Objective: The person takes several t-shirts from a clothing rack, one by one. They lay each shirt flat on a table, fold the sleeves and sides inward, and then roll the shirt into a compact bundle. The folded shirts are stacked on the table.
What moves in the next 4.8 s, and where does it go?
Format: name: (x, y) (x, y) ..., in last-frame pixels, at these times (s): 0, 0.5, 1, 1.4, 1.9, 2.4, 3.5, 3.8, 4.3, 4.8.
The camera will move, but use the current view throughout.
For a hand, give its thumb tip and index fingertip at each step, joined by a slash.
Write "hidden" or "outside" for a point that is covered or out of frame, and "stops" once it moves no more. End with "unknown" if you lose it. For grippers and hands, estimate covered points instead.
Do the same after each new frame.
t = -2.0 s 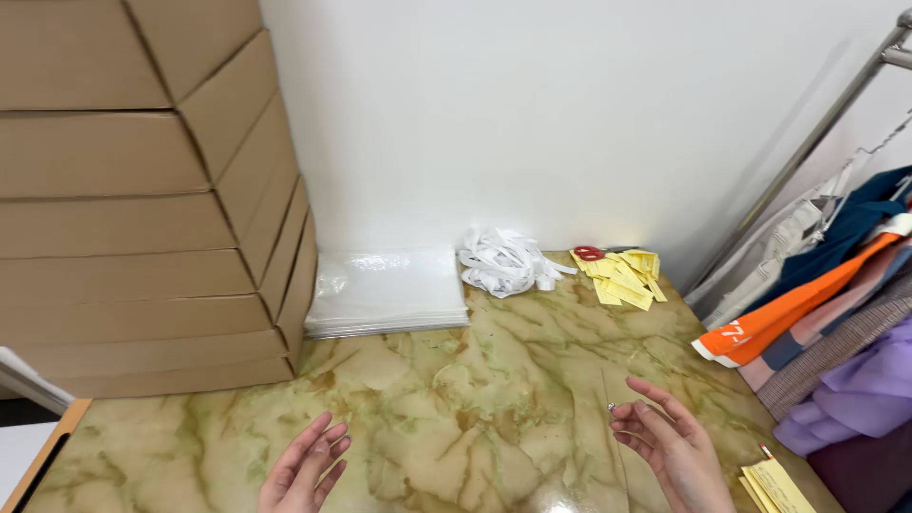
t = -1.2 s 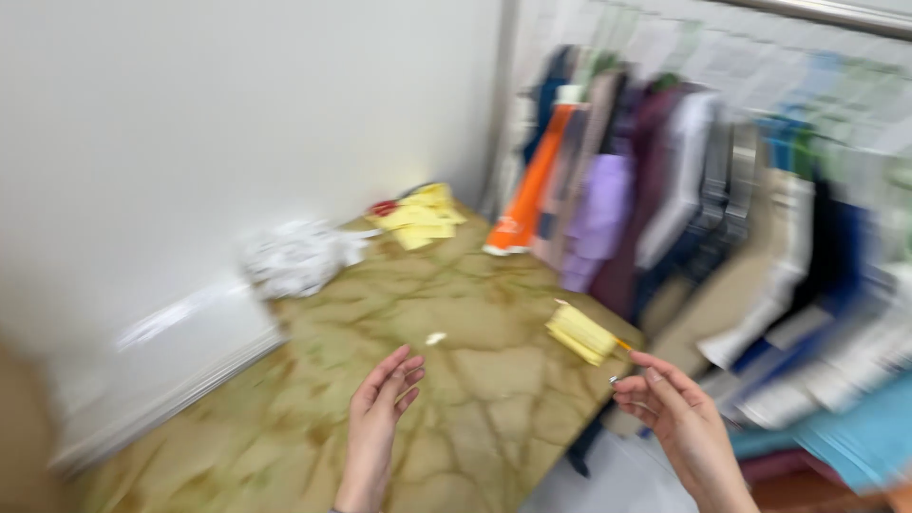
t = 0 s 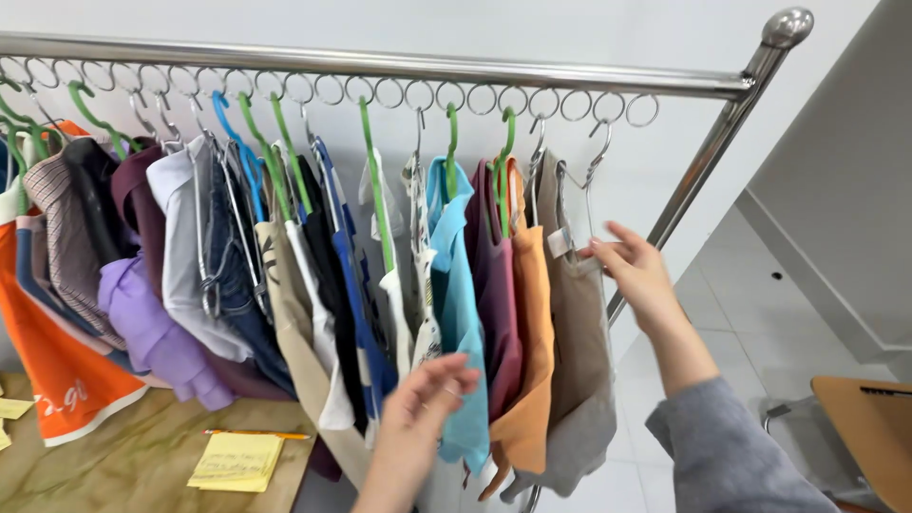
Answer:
gray Champion t-shirt: (573, 342) (586, 354) (590, 402) (528, 426) (536, 450) (540, 467) outside outside outside outside
silver wire hanger: (589, 207) (611, 275) (602, 322) (668, 320) (667, 235) (631, 234) hidden hidden hidden hidden
left hand: (455, 383)/(468, 361) (606, 380)/(589, 333) (677, 487)/(621, 495) (535, 383)/(529, 409) (535, 384)/(529, 403) (519, 397)/(518, 418) outside outside outside outside
right hand: (595, 241)/(605, 225) (602, 319)/(596, 308) (603, 316)/(591, 313) (657, 291)/(681, 319) (664, 211)/(637, 207) (670, 273)/(686, 237) outside outside outside outside

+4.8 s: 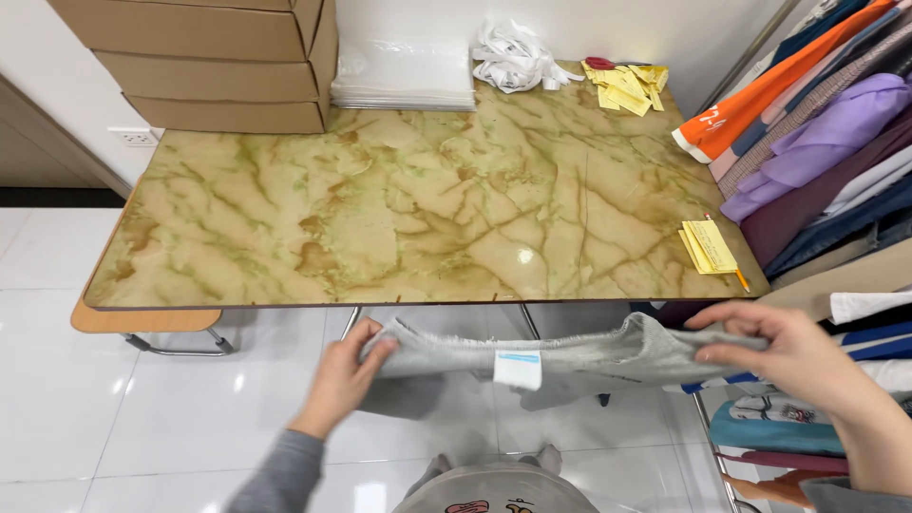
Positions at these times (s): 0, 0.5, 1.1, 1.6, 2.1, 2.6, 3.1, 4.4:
gray Champion t-shirt: (527, 363) (456, 365) (467, 246) (472, 172) (458, 205) (460, 193) (458, 220) (470, 218)
left hand: (393, 343)/(381, 351) (192, 314)/(216, 263) (149, 229)/(160, 188) (306, 98)/(298, 105) (341, 151)/(333, 162) (341, 150)/(312, 162) (269, 190)/(265, 203) (424, 180)/(419, 180)
right hand: (697, 359)/(688, 333) (649, 373)/(645, 360) (728, 175)/(720, 176) (605, 91)/(607, 89) (543, 151)/(550, 160) (567, 153)/(577, 172) (610, 213)/(624, 212) (601, 198)/(612, 211)

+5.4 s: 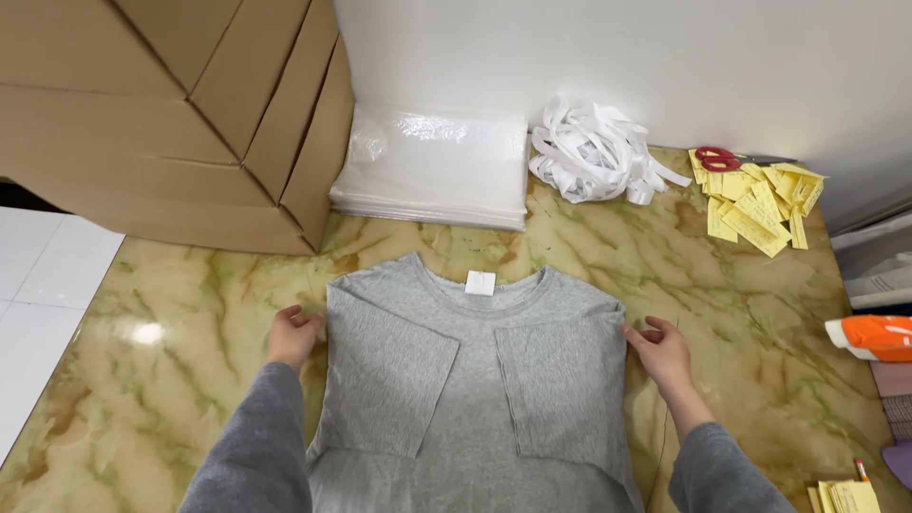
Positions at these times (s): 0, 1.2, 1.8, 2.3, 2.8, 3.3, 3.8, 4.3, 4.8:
gray Champion t-shirt: (477, 406) (474, 457) (469, 483) (474, 470) (470, 493) (472, 493) (470, 504) outside (466, 506)
left hand: (327, 315)/(301, 307) (354, 390)/(367, 352) (340, 423)/(330, 407) (333, 392)/(338, 373) (340, 436)/(343, 394) (323, 431)/(330, 410) (334, 465)/(332, 423) outside/(309, 480) (321, 465)/(321, 437)
right hand: (621, 328)/(649, 319) (604, 394)/(587, 355) (613, 451)/(616, 444) (618, 409)/(611, 395) (618, 465)/(614, 440) (624, 445)/(622, 435) (608, 486)/(603, 441) (618, 512)/(623, 480) (613, 465)/(610, 444)

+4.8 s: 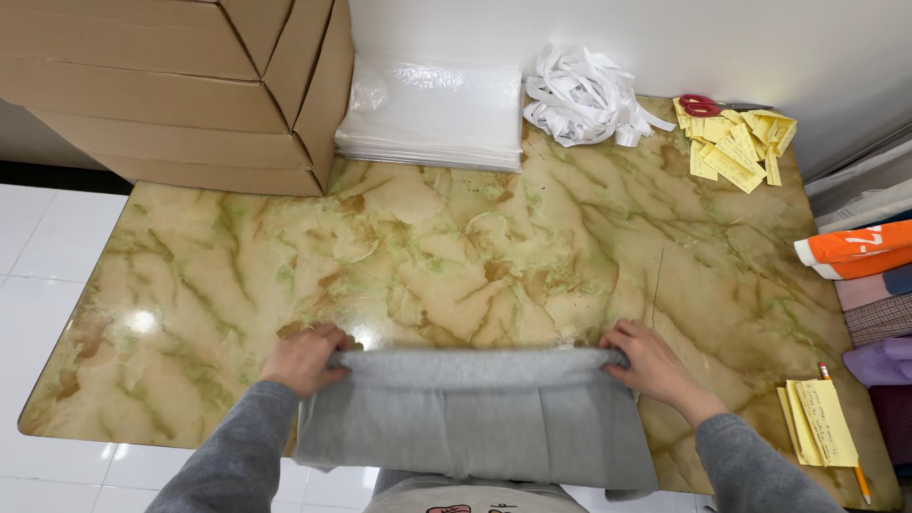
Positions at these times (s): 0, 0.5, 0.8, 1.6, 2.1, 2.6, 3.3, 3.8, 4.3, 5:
gray Champion t-shirt: (477, 406) (475, 411) (480, 400) (481, 391) (483, 414) (479, 409) (504, 398) (581, 388) (568, 391) (184, 264)
left hand: (344, 375)/(342, 352) (347, 392)/(343, 355) (345, 365)/(346, 341) (343, 379)/(349, 353) (355, 420)/(357, 362) (348, 446)/(343, 404) (398, 425)/(387, 367) (613, 420)/(625, 389) (570, 419)/(603, 387) (229, 294)/(239, 264)
right hand: (609, 369)/(606, 351) (609, 406)/(615, 380) (613, 369)/(606, 348) (612, 375)/(606, 352) (597, 420)/(594, 369) (618, 425)/(610, 407) (492, 389)/(475, 382) (531, 409)/(509, 407) (636, 397)/(628, 394) (440, 310)/(437, 306)

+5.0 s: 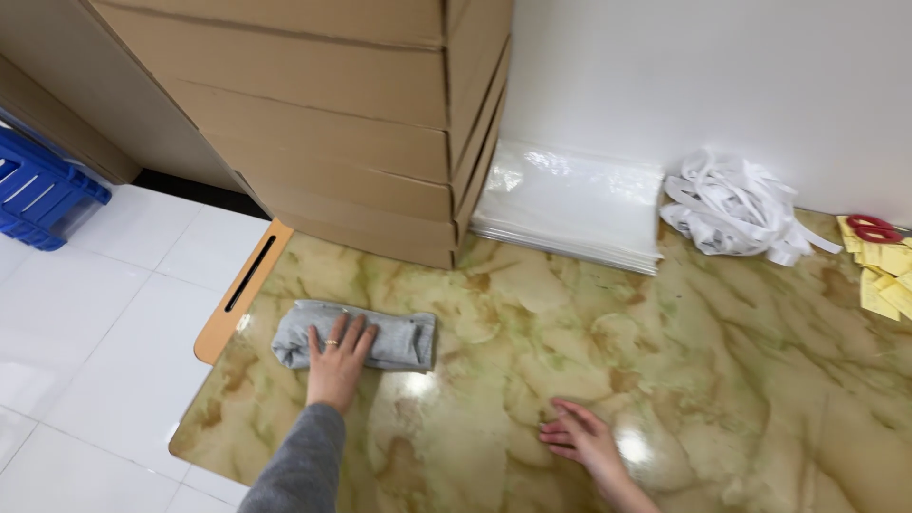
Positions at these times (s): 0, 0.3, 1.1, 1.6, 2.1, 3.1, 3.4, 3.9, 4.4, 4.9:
gray Champion t-shirt: (356, 339) (324, 269) stops
left hand: (360, 353)/(374, 325) (317, 285)/(342, 260) (551, 469)/(566, 420) outside unknown
right hand: (560, 411)/(552, 403) (566, 405)/(565, 407) outside outside unknown

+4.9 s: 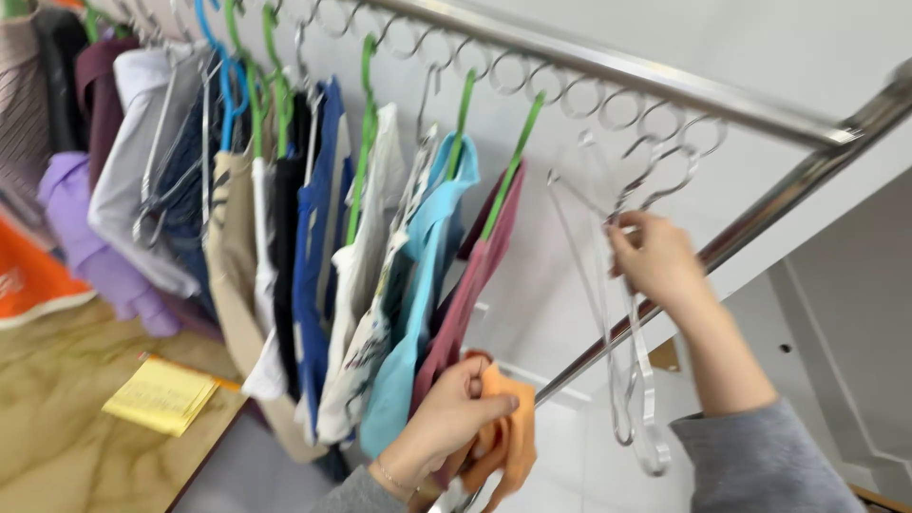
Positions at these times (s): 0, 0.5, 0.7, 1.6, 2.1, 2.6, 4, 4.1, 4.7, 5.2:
orange Loewe t-shirt: (499, 427) (464, 455) (418, 495) outside outside outside outside outside outside outside
silver wire hanger: (634, 299) (632, 329) hidden hidden hidden hidden hidden hidden hidden hidden
left hand: (515, 400)/(495, 390) (425, 504)/(401, 501) outside outside unknown
right hand: (612, 230)/(609, 241) outside outside unknown

